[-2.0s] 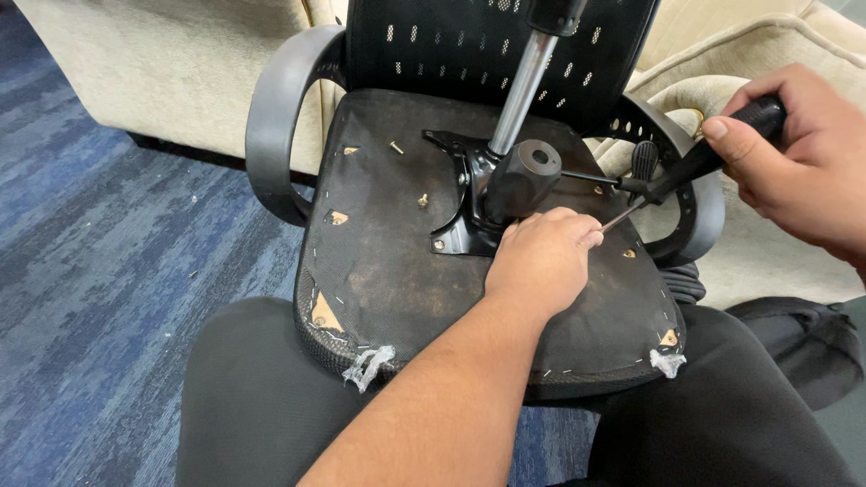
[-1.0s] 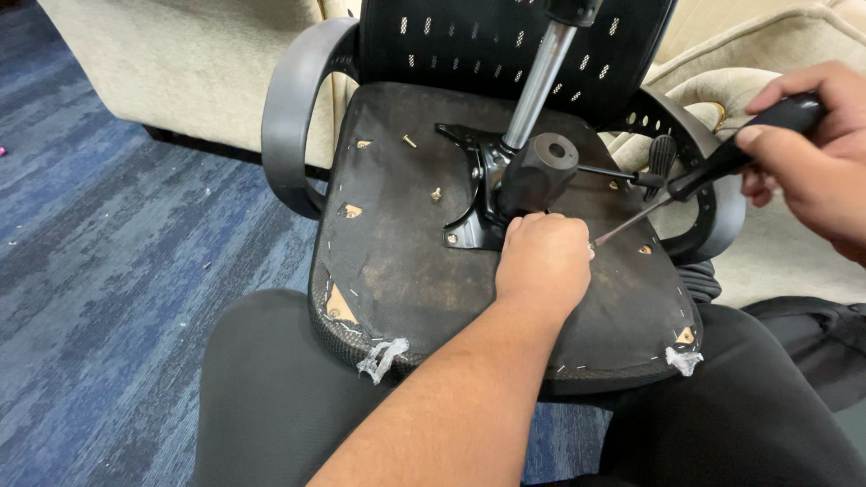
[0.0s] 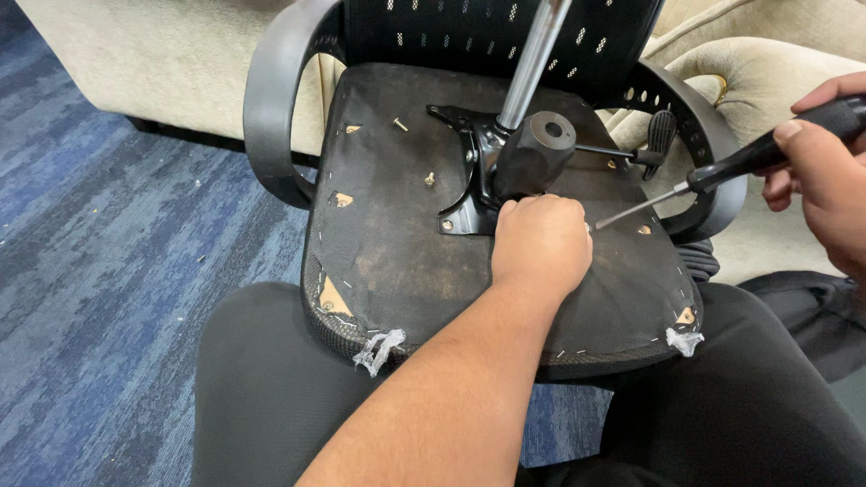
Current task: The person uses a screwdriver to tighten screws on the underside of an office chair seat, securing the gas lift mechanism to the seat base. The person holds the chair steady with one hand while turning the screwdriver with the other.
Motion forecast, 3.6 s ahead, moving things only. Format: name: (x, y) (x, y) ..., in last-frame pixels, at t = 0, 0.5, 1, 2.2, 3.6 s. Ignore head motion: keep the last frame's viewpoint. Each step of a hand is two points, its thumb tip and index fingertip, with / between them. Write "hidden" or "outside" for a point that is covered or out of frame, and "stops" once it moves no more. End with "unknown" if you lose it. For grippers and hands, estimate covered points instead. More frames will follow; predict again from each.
black-handled screwdriver: (731, 166) (726, 168) (719, 154) (699, 152) (678, 164)
left hand: (579, 234)/(567, 242) (578, 232)/(567, 238) (581, 232)/(567, 240) (579, 234)/(569, 243) (591, 230)/(587, 231)
right hand: (794, 126)/(803, 110) (791, 131)/(802, 122) (772, 120)/(789, 103) (766, 110)/(768, 71) (712, 138)/(720, 125)

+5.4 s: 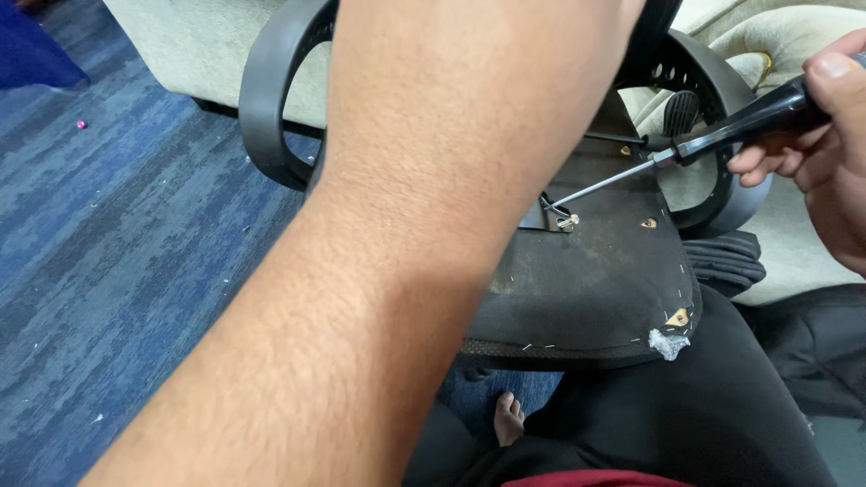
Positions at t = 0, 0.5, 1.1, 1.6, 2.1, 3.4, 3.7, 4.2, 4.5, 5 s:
black-handled screwdriver: (710, 141) (705, 141) (694, 167) (689, 177) (694, 176) (754, 164) (746, 171) (736, 177) (741, 174) (738, 155)
right hand: (820, 73)/(757, 139) (815, 83)/(794, 71) (790, 118)/(772, 102) (778, 126)/(763, 102) (787, 124)/(770, 97) (813, 147)/(840, 122) (807, 145)/(827, 122) (785, 157)/(825, 123) (794, 151)/(832, 119) (789, 127)/(831, 89)

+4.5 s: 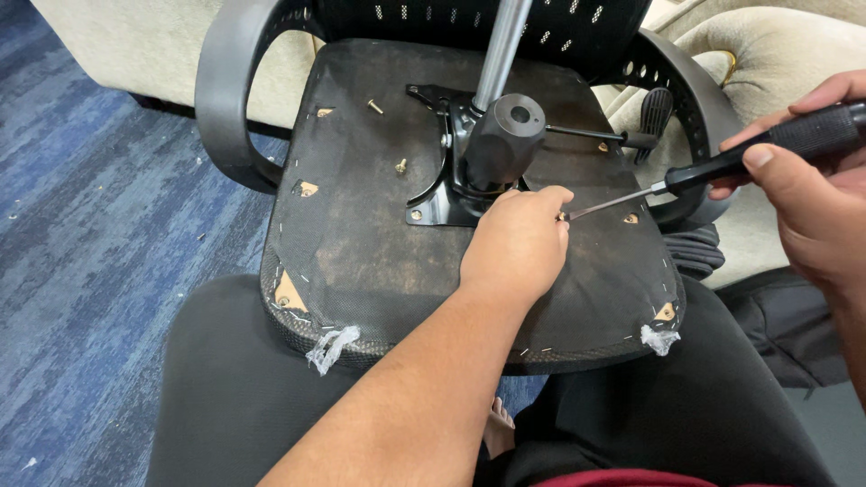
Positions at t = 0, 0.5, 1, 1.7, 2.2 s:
black-handled screwdriver: (713, 169) (709, 151) (708, 151) (697, 140) (696, 133)
right hand: (761, 146)/(795, 116) (756, 123)/(793, 88) (749, 123)/(793, 88) (730, 108)/(782, 85) (769, 99)/(773, 47)

